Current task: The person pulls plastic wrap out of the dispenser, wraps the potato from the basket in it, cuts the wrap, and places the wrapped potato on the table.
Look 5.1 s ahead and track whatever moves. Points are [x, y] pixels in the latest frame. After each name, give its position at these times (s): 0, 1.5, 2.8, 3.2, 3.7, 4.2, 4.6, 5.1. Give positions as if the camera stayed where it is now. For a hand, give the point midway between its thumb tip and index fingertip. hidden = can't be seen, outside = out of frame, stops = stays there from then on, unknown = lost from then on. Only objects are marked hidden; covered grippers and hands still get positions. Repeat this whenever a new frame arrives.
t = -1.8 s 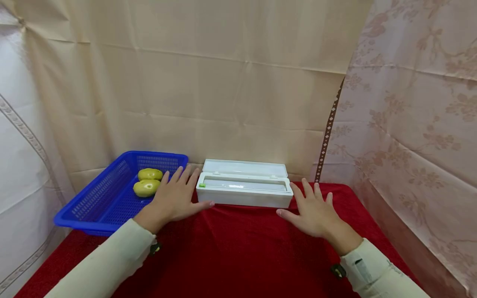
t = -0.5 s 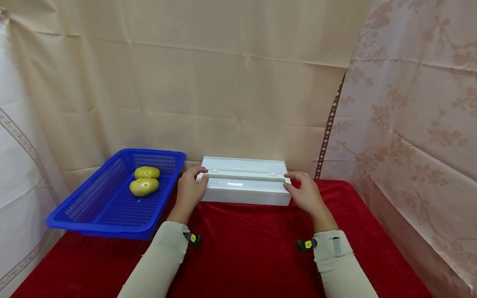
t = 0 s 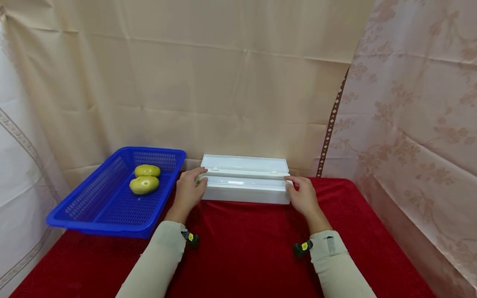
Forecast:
left hand: [208, 174] [213, 172] [209, 174] [207, 173] [206, 169] [204, 165] [202, 164] [201, 161]
right hand: [287, 181] [283, 178] [287, 178] [290, 176] [293, 173] [296, 170] [299, 168] [303, 165]

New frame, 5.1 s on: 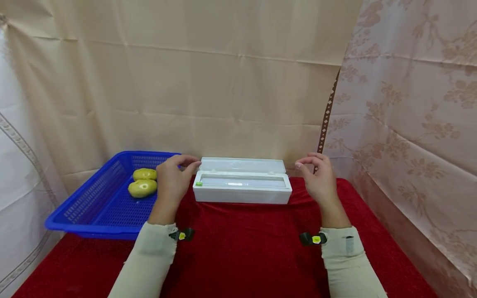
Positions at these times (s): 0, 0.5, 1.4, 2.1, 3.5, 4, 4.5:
clear plastic wrap sheet: [244, 173] [245, 171] [247, 170] [247, 168] [248, 199] [247, 224] [245, 235]
left hand: [199, 161] [199, 162] [195, 159] [192, 156] [180, 220] [184, 263] [191, 287]
right hand: [298, 164] [303, 161] [308, 158] [315, 156] [330, 219] [324, 257] [311, 282]

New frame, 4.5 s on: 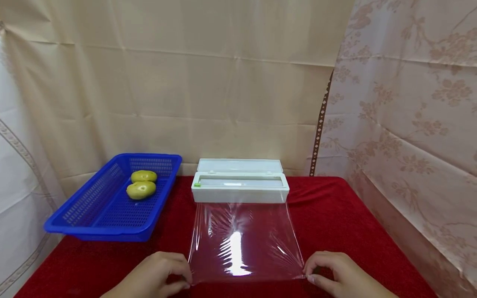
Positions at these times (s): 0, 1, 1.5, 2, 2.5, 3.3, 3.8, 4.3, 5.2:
yellow potato: [141, 190] [141, 190] [141, 190] [141, 190] [141, 190] [141, 190] [141, 190] [144, 190] [150, 177]
left hand: [192, 286] [196, 286] [196, 284] [195, 255] [177, 192] [148, 164] [143, 176] [142, 187] [149, 174]
right hand: [309, 278] [297, 279] [297, 274] [291, 249] [283, 236] stops

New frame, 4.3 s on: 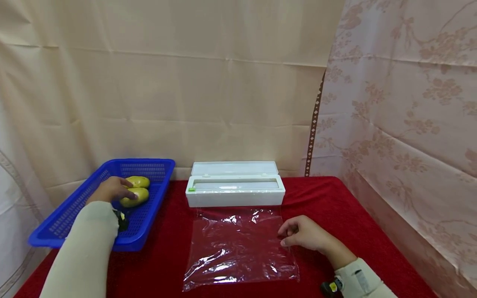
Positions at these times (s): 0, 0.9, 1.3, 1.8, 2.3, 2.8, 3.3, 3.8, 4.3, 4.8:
yellow potato: [135, 196] [138, 183] [150, 176] [172, 182] [192, 197] [212, 209] [232, 229] [242, 242] stops
left hand: [135, 193] [141, 179] [151, 173] [171, 179] [190, 194] [210, 208] [231, 227] [242, 239] stops

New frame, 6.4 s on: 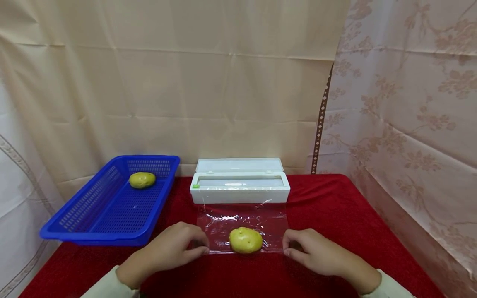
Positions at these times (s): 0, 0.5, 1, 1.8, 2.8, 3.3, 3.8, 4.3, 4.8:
left hand: [209, 251] [210, 237] [210, 233] [215, 235] [216, 238] [213, 235] [240, 244] [240, 240] [241, 239]
right hand: [286, 253] [283, 240] [278, 233] [274, 236] [274, 238] [278, 235] [255, 249] [255, 245] [252, 238]

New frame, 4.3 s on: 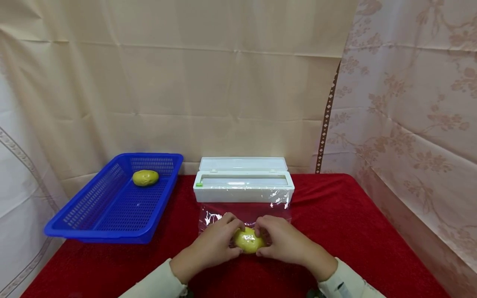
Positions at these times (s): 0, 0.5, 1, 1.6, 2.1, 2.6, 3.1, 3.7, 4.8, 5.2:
clear plastic wrap sheet: [245, 221] [245, 218] [245, 215] [246, 212] [246, 210] [246, 208] [245, 208] [245, 207] [239, 212] [238, 213]
yellow potato: [249, 240] [249, 239] [249, 232] [249, 228] [249, 223] [248, 219] stops
left hand: [244, 240] [244, 239] [241, 228] [241, 224] [241, 226] [241, 218] [241, 213] [240, 211] [222, 192] [206, 181]
right hand: [258, 245] [256, 238] [256, 228] [256, 220] [254, 224] [253, 220] [252, 217] [253, 216] [255, 213] [249, 206]

